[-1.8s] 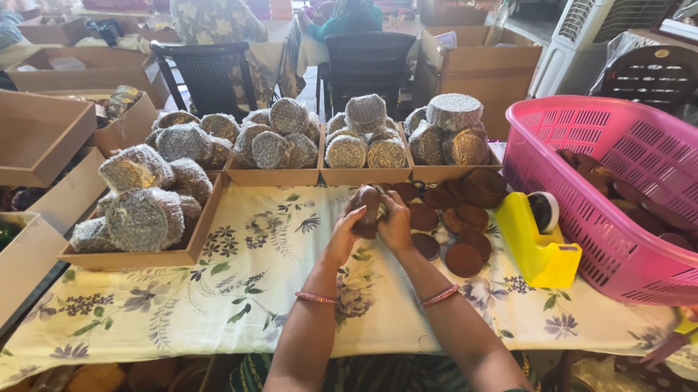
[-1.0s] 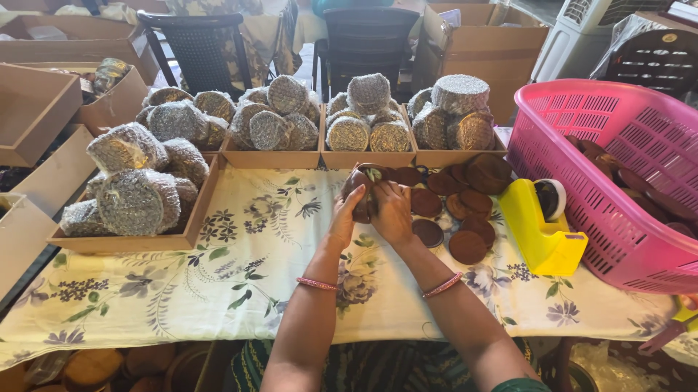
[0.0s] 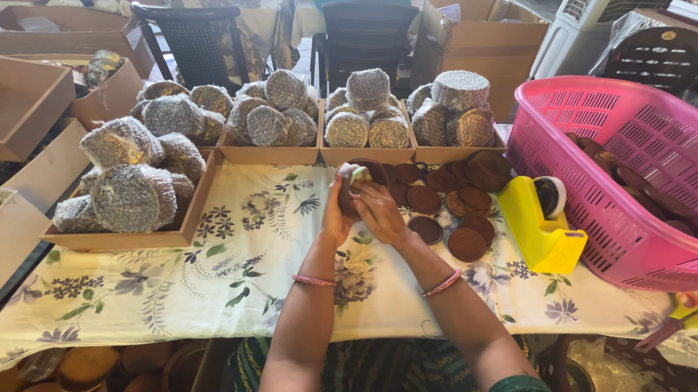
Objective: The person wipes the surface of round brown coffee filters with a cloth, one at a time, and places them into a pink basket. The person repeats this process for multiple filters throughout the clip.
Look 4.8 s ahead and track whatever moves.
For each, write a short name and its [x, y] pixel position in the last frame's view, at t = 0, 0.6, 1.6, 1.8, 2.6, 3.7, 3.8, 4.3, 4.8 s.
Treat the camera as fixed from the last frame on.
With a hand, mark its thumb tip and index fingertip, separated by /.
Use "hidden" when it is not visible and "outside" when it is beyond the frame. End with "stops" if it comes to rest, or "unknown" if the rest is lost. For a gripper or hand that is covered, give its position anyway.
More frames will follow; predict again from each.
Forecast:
dark wooden coaster holder: [356, 191] [365, 196] [357, 203] [362, 200] [348, 186] [361, 209] [362, 212] [362, 213] [362, 201]
light green floral cloth: [354, 174] [371, 221] [359, 183] [370, 181] [391, 188] [371, 180] [368, 181] [368, 180] [370, 172]
left hand: [336, 178]/[352, 170] [370, 195]/[363, 170] [342, 183]/[357, 183] [356, 186]/[364, 178] [319, 178]/[338, 174] [356, 205]/[358, 178] [354, 199]/[355, 182] [353, 204]/[355, 184] [363, 203]/[353, 168]
right hand: [356, 205]/[350, 194] [362, 204]/[362, 198] [364, 212]/[357, 201] [371, 202]/[366, 186] [410, 172]/[403, 169] [376, 195]/[368, 179] [366, 202]/[356, 186] [370, 199]/[359, 183] [368, 198]/[357, 177]

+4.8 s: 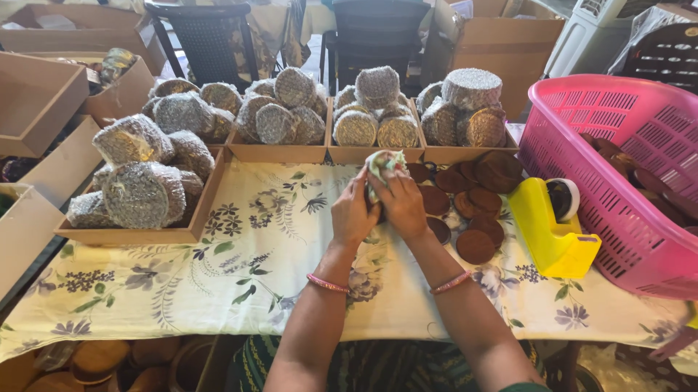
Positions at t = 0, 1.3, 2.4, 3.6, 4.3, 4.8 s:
light green floral cloth: [383, 170] [399, 181] [381, 199] [388, 188] [364, 194] [411, 177]
left hand: [375, 201]/[365, 165] [367, 181]/[349, 166] [354, 190]/[348, 175] [359, 174]/[374, 181] [338, 178]/[363, 177] [347, 175]/[358, 179]
right hand: [380, 196]/[370, 175] [386, 183]/[407, 177] [371, 202]/[377, 202] [378, 192]/[385, 165] [357, 211]/[351, 185] [413, 173]/[415, 164]

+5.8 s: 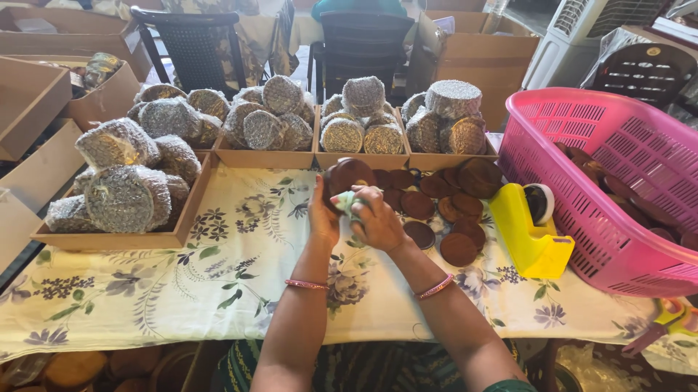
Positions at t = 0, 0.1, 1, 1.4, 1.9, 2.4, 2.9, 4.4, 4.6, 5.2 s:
dark wooden coaster holder: [348, 185] [351, 189] [357, 202] [330, 177] [359, 204] [332, 182] [348, 193] [343, 189] [351, 202] [360, 202]
light green floral cloth: [347, 203] [346, 201] [361, 180] [364, 190] [380, 180] [362, 189] [366, 197] [343, 192] [371, 177] [384, 191]
left hand: [316, 178]/[332, 175] [320, 180]/[343, 181] [342, 183]/[360, 177] [293, 177]/[312, 166] [336, 180]/[356, 184] [303, 182]/[316, 173] [321, 178]/[342, 176] [317, 177]/[336, 177] [324, 178]/[344, 191] [322, 182]/[340, 197]
right hand: [354, 215]/[357, 205] [347, 221]/[349, 208] [365, 189]/[374, 166] [363, 203]/[356, 196] [368, 195]/[373, 166] [356, 195]/[367, 181] [360, 195]/[378, 167] [347, 209]/[342, 188] [359, 197]/[364, 170] [393, 181]/[385, 191]

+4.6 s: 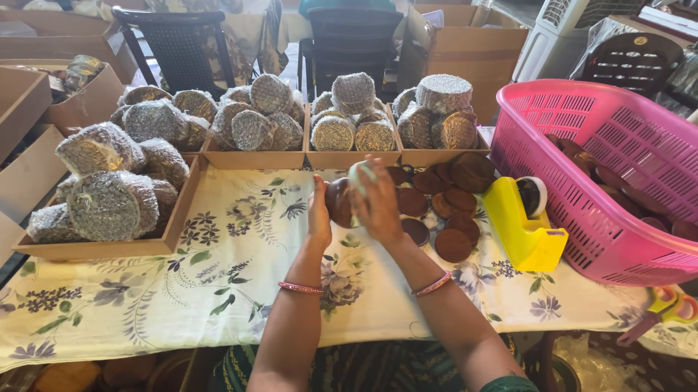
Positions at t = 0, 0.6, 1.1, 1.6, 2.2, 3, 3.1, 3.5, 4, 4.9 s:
dark wooden coaster holder: [342, 201] [351, 201] [348, 198] [361, 199] [338, 181] [348, 198] [350, 198] [349, 194] [345, 194] [356, 208]
light green floral cloth: [361, 176] [375, 189] [371, 187] [364, 174] [349, 181] [368, 201] [372, 196] [355, 187] [360, 209] [407, 191]
left hand: [314, 178]/[336, 190] [312, 183]/[331, 197] [318, 178]/[333, 182] [364, 201]/[369, 185] [286, 183]/[326, 168] [345, 182]/[335, 181] [345, 191]/[330, 180] [346, 181]/[343, 173] [355, 203]/[336, 179] [377, 199]/[377, 177]
right hand: [350, 196]/[354, 169] [384, 179]/[377, 189] [379, 177]/[373, 180] [353, 193]/[355, 175] [340, 210]/[337, 187] [365, 185]/[366, 189] [368, 182]/[366, 186] [351, 201]/[352, 189] [350, 213]/[352, 206] [579, 165]/[579, 157]

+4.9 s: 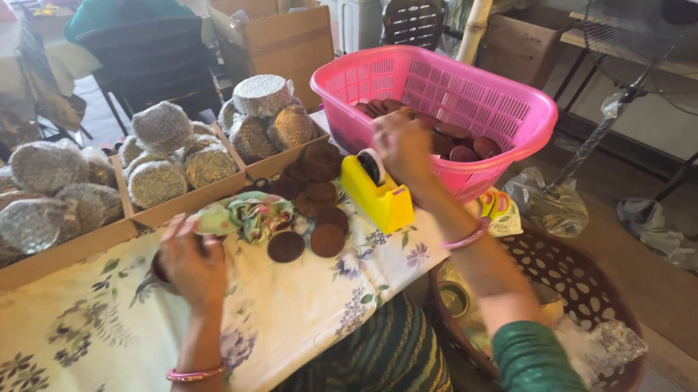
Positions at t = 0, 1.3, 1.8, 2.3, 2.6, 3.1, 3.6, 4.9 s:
dark wooden coaster holder: [177, 267] hidden hidden hidden hidden hidden [216, 207] [216, 207]
stack of round brown coasters: hidden [415, 137] [415, 138] [419, 164] [424, 145] [452, 163] [450, 28] [298, 149]
left hand: [207, 240]/[194, 218] [409, 176]/[364, 163] [419, 179]/[378, 167] [419, 181]/[378, 167] [418, 182]/[374, 169] [418, 178]/[375, 170] [489, 158]/[455, 138] [426, 180]/[384, 167]
right hand: [375, 134]/[372, 126] [411, 123]/[412, 124] [417, 138]/[407, 133] [423, 175]/[405, 156] [433, 163]/[419, 155] [465, 176]/[450, 170] [481, 75]/[470, 73] [480, 143]/[475, 142]

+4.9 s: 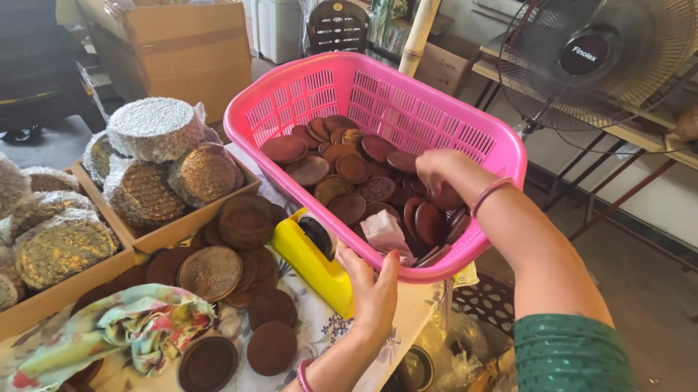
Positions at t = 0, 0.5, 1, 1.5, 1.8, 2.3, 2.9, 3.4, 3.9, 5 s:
light green floral cloth: [129, 327] [129, 327] [129, 327] [129, 327] [129, 327] [129, 327] [129, 327] [129, 327] [129, 327] outside
small stack of round brown coasters: [445, 193] [417, 190] [439, 227] [430, 239] [421, 172] [412, 176] [242, 300] [353, 209] outside outside
round brown wooden coaster: hidden hidden hidden hidden hidden hidden hidden hidden [230, 232] [47, 355]
left hand: [394, 254]/[341, 235] [395, 254]/[343, 235] [395, 255]/[342, 235] [395, 256]/[338, 234] [393, 259]/[340, 235] [396, 254]/[344, 230] [420, 254]/[397, 211] [259, 225]/[250, 205] [209, 231]/[211, 217] outside/[38, 336]
right hand: [439, 190]/[433, 187] [407, 194]/[396, 194] [424, 224]/[406, 223] [443, 234]/[423, 229] [398, 156]/[397, 146] [405, 165]/[407, 159] [310, 167]/[313, 137] [359, 139]/[378, 132] [275, 217]/[289, 188] outside/[15, 361]

